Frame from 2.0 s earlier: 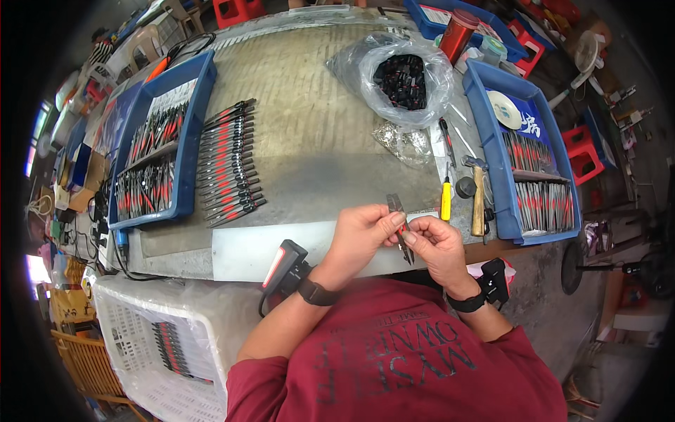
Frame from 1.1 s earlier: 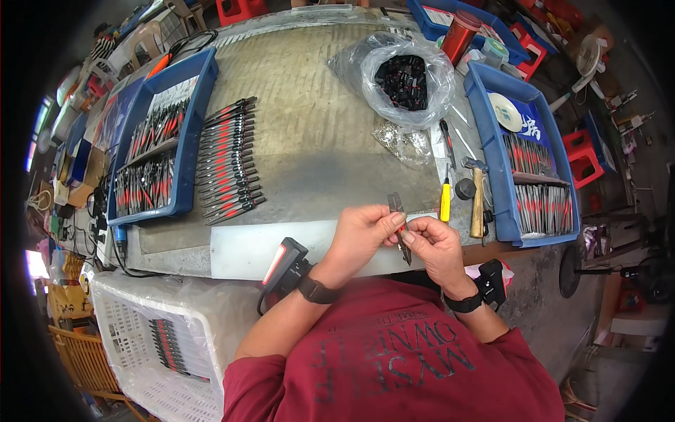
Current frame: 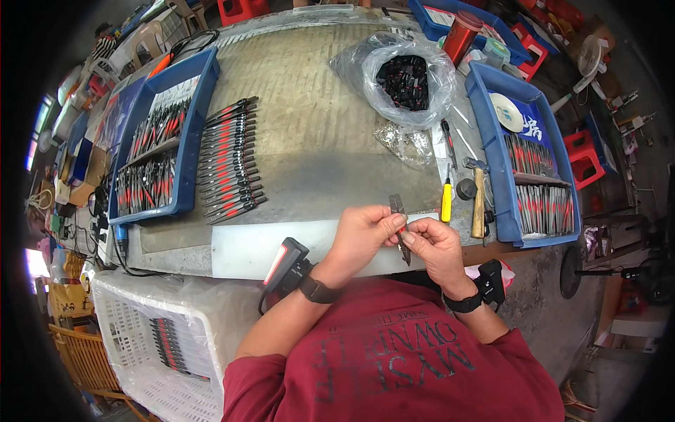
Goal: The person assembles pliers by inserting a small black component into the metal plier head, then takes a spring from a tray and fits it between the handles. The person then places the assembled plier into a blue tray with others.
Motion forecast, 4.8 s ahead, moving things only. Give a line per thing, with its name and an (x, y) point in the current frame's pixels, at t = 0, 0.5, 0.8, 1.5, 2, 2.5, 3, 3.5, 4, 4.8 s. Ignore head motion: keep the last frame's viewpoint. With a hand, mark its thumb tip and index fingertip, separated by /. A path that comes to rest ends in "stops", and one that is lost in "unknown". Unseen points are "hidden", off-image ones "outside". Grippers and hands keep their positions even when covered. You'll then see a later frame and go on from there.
red and black pliers: (401, 230) (399, 230) (395, 238) (398, 221) (385, 205) (372, 210) (373, 211) (369, 212) (372, 210) (383, 226)
small black plastic component: hidden hidden hidden hidden hidden hidden hidden hidden (411, 172) (410, 222)
left hand: (403, 217)/(404, 225) (401, 216)/(402, 227) (402, 231)/(391, 240) (405, 227)/(401, 216) (385, 213)/(376, 210) (370, 217)/(367, 207) (371, 219)/(368, 208) (367, 220)/(364, 210) (370, 220)/(363, 212) (378, 238)/(374, 227)

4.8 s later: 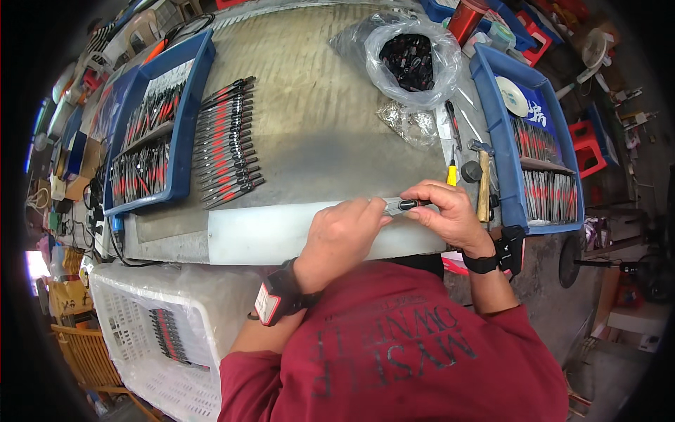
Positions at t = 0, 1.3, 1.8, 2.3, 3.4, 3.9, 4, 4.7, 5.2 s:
red and black pliers: (387, 208) (395, 224) (395, 225) (393, 221) (386, 214) (380, 206) stops
small black plastic component: (415, 204) (407, 222) (406, 224) (406, 219) (400, 211) (392, 204) stops
left hand: (381, 221)/(378, 208) (390, 234)/(386, 219) (397, 235)/(387, 224) (392, 232)/(382, 222) (383, 223)/(375, 218) (376, 215)/(366, 213) (376, 215)/(367, 213) (375, 217)/(371, 208) (377, 216)/(368, 213)
right hand: (408, 214)/(404, 197) (409, 228)/(409, 212) (409, 233)/(409, 216) (412, 227)/(411, 211) (413, 220)/(409, 201) (433, 167)/(432, 158) (431, 156)/(431, 149) (409, 124)/(412, 126) (416, 125)/(417, 122)

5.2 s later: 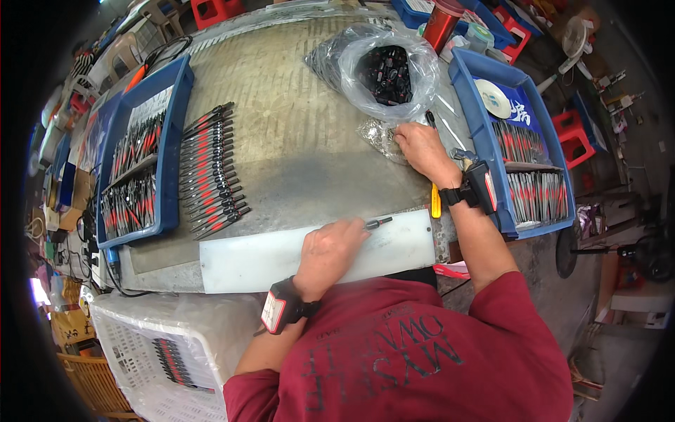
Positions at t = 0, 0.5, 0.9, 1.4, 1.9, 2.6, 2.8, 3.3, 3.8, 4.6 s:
right hand: (398, 138)/(398, 135) (396, 139)/(396, 134) (400, 140)/(402, 141) (401, 140)/(401, 142) (400, 141)/(401, 140) (407, 141)/(402, 139) (407, 142)/(404, 141) (407, 139)/(407, 139) (392, 190)/(395, 191) (385, 217)/(390, 215)

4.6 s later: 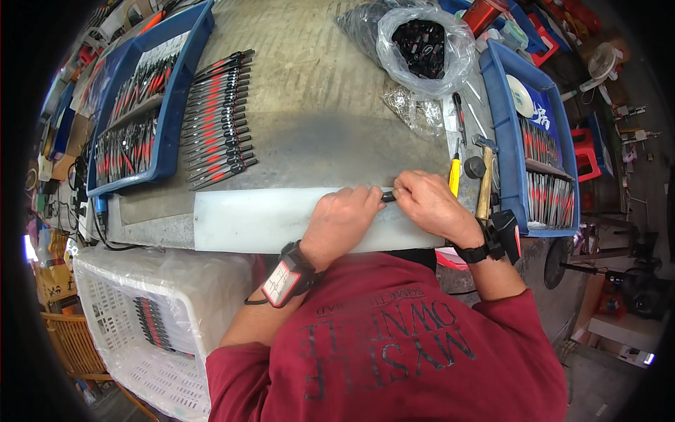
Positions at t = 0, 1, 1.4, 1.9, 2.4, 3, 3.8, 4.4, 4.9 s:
right hand: (400, 190)/(405, 189) (428, 118)/(430, 114) (423, 116)/(424, 118) (426, 115)/(426, 114) (411, 187)/(411, 186) (404, 193)/(405, 192) (402, 195)/(402, 192) (398, 200)/(408, 191) (393, 199)/(392, 198)

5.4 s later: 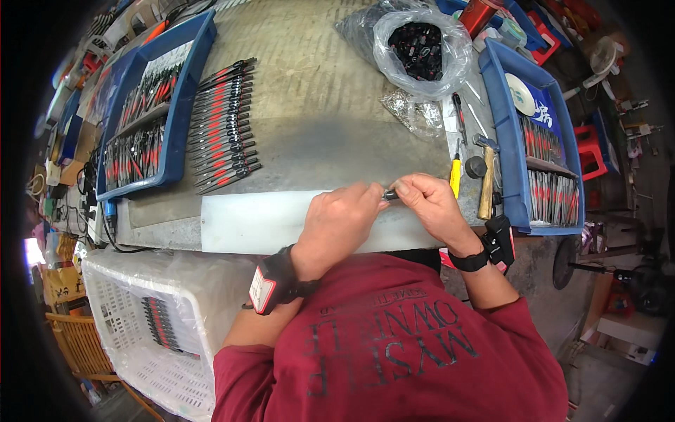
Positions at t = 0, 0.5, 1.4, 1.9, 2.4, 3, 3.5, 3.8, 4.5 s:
red and black pliers: (384, 195) (383, 196) (384, 200) (321, 125) (218, 83) (223, 81) (221, 81) (225, 77) (225, 77)
small black plastic component: (391, 194) (389, 195) (389, 199) (334, 120) hidden hidden hidden hidden hidden
left hand: (381, 206)/(376, 193) (380, 205)/(376, 193) (381, 210)/(373, 206) (325, 136)/(316, 125) (235, 87)/(229, 81) (234, 89)/(233, 87) (234, 87)/(232, 81) (215, 79)/(212, 78) (177, 144)/(171, 149)
right hand: (397, 187)/(393, 192) (396, 184)/(397, 189) (396, 192)/(399, 192) (401, 188)/(401, 167) (395, 195)/(395, 181) stops

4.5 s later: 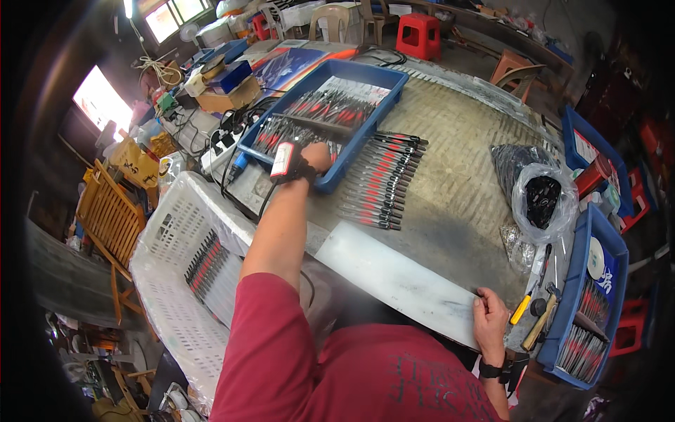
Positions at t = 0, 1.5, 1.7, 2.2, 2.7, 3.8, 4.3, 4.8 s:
red and black plier half: hidden (478, 246) (490, 283) (504, 283) (485, 264) hidden (475, 282) (473, 281)
red and black plier half: hidden hidden hidden hidden hidden hidden (558, 339) (576, 336)
left hand: (330, 161)/(321, 161) (468, 232)/(461, 228) (489, 272)/(485, 264) (510, 281)/(508, 280) (486, 251)/(485, 252) unknown
right hand: (477, 301)/(479, 292) (499, 294)/(503, 283) (493, 300)/(496, 290) (500, 308)/(501, 302) (574, 329)/(577, 328) (549, 338)/(555, 342) (552, 342)/(555, 344) (569, 343)/(571, 342)

